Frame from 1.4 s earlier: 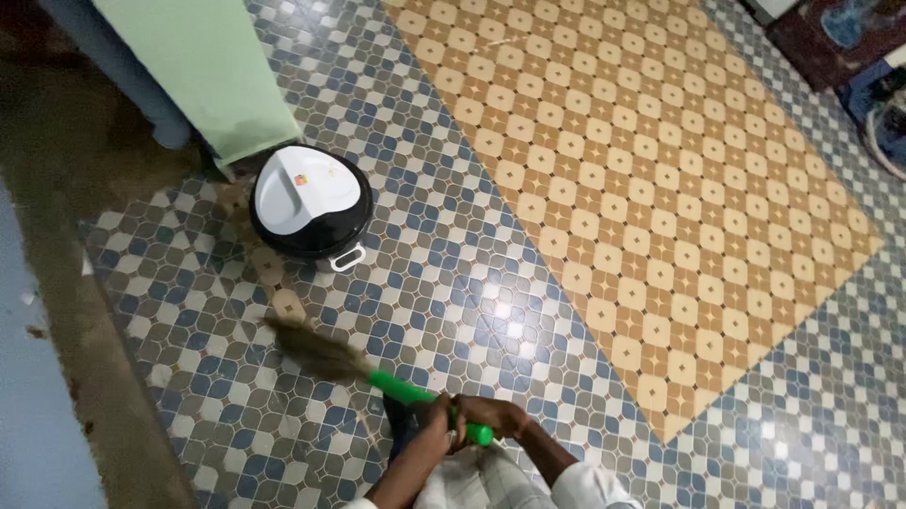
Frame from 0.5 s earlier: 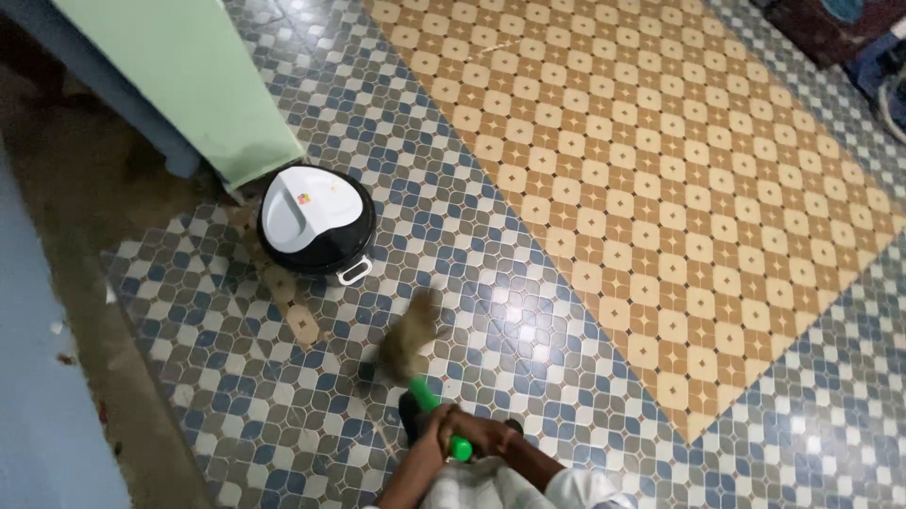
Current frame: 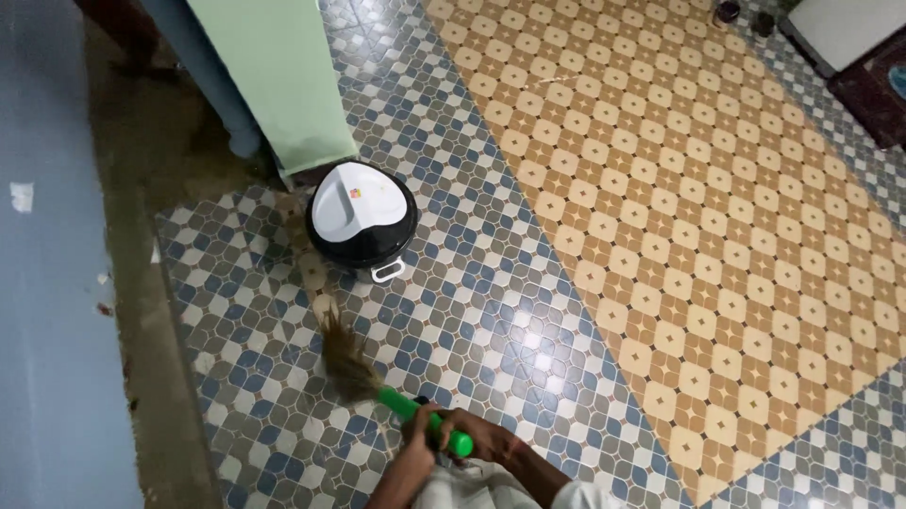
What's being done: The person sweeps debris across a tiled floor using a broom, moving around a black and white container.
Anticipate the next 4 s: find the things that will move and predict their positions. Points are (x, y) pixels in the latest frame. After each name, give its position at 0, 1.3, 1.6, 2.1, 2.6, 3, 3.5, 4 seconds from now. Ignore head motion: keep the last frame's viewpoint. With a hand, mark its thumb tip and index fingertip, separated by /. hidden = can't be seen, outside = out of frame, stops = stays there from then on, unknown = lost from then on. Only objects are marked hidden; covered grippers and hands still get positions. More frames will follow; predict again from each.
grass broom with green handle: (388, 396) (405, 399) (507, 365) (434, 368) (448, 337) (563, 273) (567, 234) (525, 165)
left hand: (445, 436)/(442, 402) (461, 424)/(463, 431) (534, 430)/(521, 433) (452, 411)/(451, 420) (497, 367)/(496, 375) (574, 314)/(579, 319) (587, 240)/(580, 254) (539, 166)/(535, 182)
right hand: (446, 442)/(433, 426) (481, 459)/(459, 436) (515, 474)/(515, 433) (449, 432)/(443, 431) (502, 378)/(498, 388) (565, 324)/(562, 328) (569, 257)/(564, 261) (528, 171)/(519, 180)

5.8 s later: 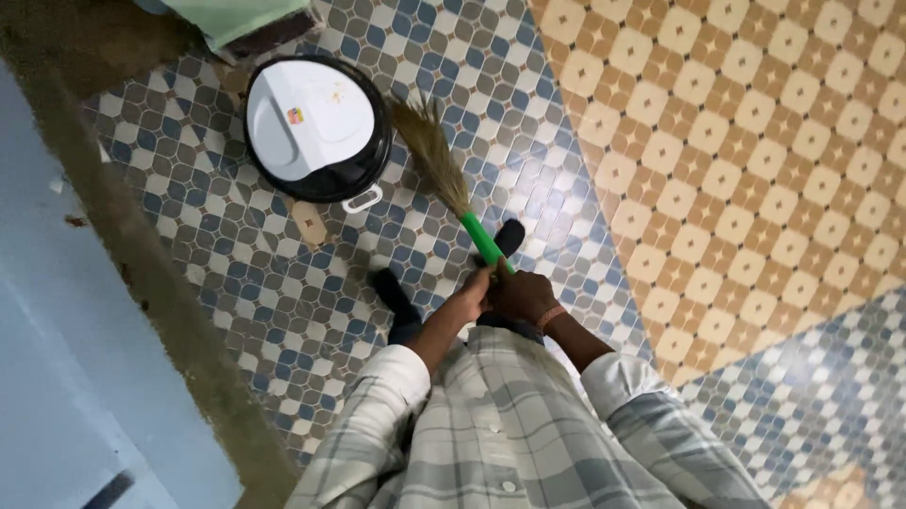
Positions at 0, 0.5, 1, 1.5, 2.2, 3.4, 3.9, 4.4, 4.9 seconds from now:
grass broom with green handle: (469, 221) (373, 292) (408, 345) (452, 382) (235, 355) (210, 349) (235, 293) (174, 338) (201, 279)
left hand: (494, 263)/(503, 275) (404, 318)/(413, 326) (441, 364)/(447, 367) (483, 437)/(481, 429) (298, 376)/(306, 381) (299, 382)/(297, 382) (288, 331)/(283, 322) (275, 373)/(238, 368) (260, 308)/(251, 295)
right hand: (489, 303)/(501, 259) (402, 369)/(402, 334) (474, 460)/(463, 405) (461, 505)/(461, 456) (282, 421)/(282, 396) (279, 442)/(274, 406) (240, 380)/(243, 367) (260, 423)/(257, 392) (223, 357)/(230, 342)

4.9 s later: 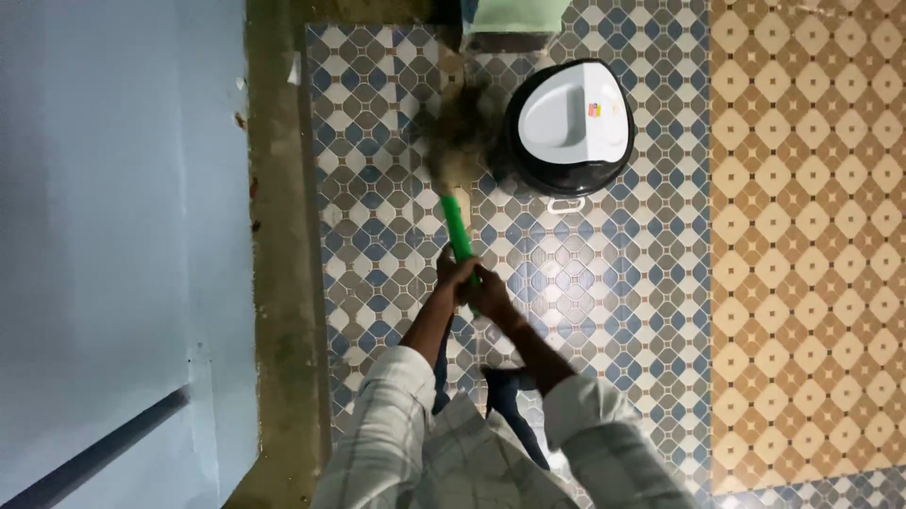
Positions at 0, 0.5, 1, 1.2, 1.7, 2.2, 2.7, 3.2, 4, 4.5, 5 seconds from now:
grass broom with green handle: (450, 205) (363, 282) (450, 258) (457, 273) (444, 307) (459, 302) (405, 313) (447, 328) (469, 346) (433, 392) (411, 483)
left hand: (480, 255)/(460, 240) (452, 317)/(417, 310) (494, 332)/(468, 313) (491, 346)/(474, 341) (510, 368)/(500, 371) (500, 361)/(484, 362) (500, 376)/(505, 389) (493, 383)/(499, 386) (528, 370)/(503, 363) (516, 398)/(506, 399) (486, 446)/(459, 459)
right hand: (461, 284)/(462, 273) (456, 375)/(452, 343) (477, 387)/(485, 345) (473, 375)/(478, 353) (510, 417)/(503, 393) (488, 389)/(483, 388) (513, 422)/(485, 394) (494, 421)/(491, 419) (506, 415)/(502, 424) (534, 463)/(525, 455) (501, 505)/outside

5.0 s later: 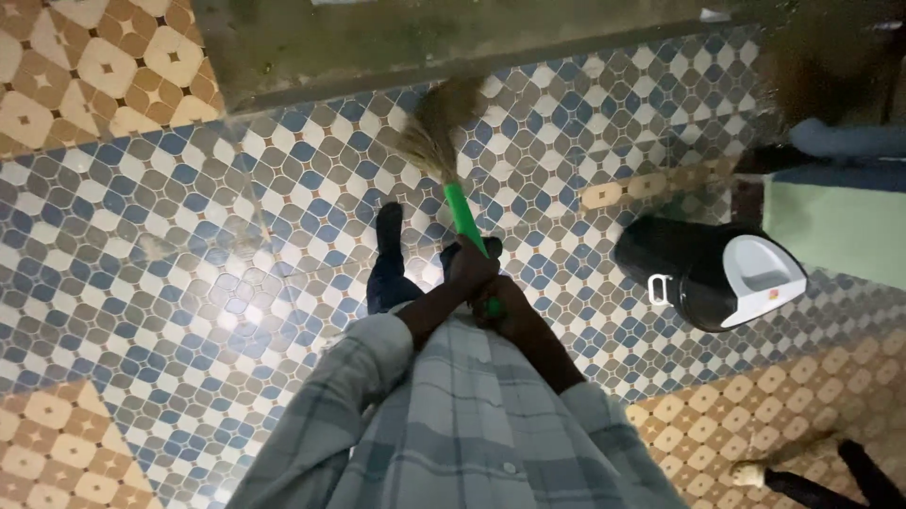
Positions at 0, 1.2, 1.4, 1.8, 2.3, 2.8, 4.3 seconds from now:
grass broom with green handle: (453, 192) (477, 165) (499, 163) (518, 186) (537, 213) (560, 272) (663, 416)
left hand: (495, 262)/(461, 238) (489, 276)/(467, 225) (499, 274)/(477, 217) (504, 290)/(494, 237) (508, 306)/(511, 254) (532, 341)/(528, 301) (636, 437)/(619, 431)
right hand: (482, 287)/(478, 289) (464, 299)/(461, 289) (473, 292)/(469, 289) (477, 300)/(473, 298) (488, 312)/(476, 314) (516, 345)/(506, 346) (622, 433)/(622, 436)

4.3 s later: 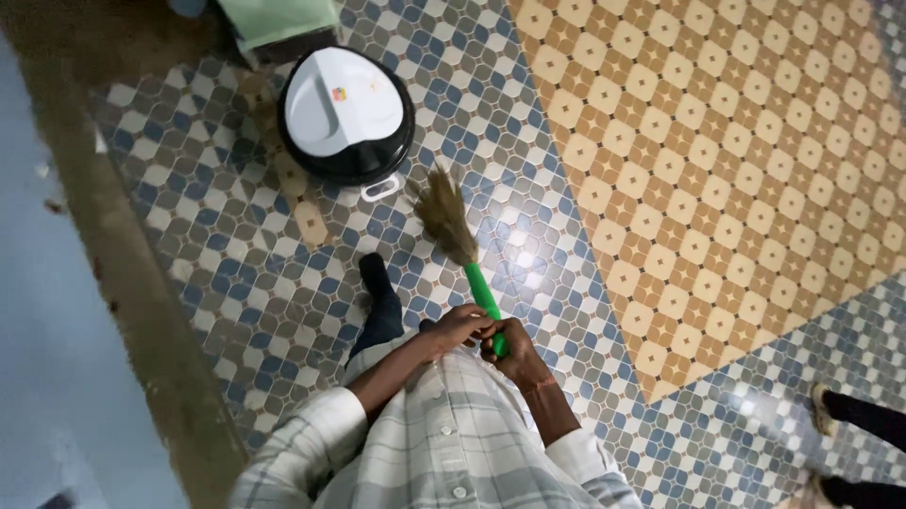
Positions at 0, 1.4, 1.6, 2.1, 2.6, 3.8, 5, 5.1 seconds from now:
grass broom with green handle: (473, 270) (573, 122) (562, 90) outside outside outside outside outside
left hand: (491, 318)/(494, 321) (587, 163)/(577, 177) (587, 116)/(572, 136) outside outside outside outside outside
right hand: (490, 329)/(494, 329) (570, 176)/(562, 176) (557, 137)/(548, 142) (512, 33)/(501, 45) outside outside outside outside

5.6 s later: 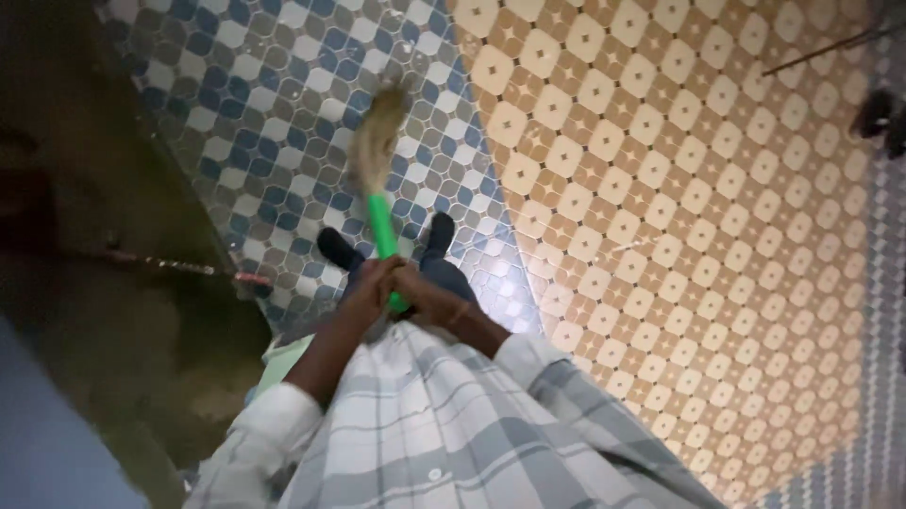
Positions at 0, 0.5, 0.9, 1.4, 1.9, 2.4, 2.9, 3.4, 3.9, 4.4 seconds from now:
grass broom with green handle: (377, 204) (351, 198) (404, 199) (279, 205) (344, 170) (283, 206) (222, 189) (295, 182) (206, 197) (269, 179)
left hand: (397, 261)/(400, 264) (408, 279)/(390, 274) (405, 266)/(399, 268) (356, 260)/(339, 263) (388, 263)/(373, 251) (350, 254)/(340, 258) (349, 252)/(321, 254) (352, 245)/(346, 251) (322, 247)/(301, 250) (363, 236)/(339, 230)
right hand: (390, 317)/(386, 301) (392, 313)/(389, 303) (376, 317)/(372, 303) (352, 286)/(343, 282) (374, 301)/(370, 275) (352, 259)/(351, 288) (335, 300)/(326, 266) (326, 272)/(326, 271) (290, 299)/(280, 267) (342, 312)/(346, 275)

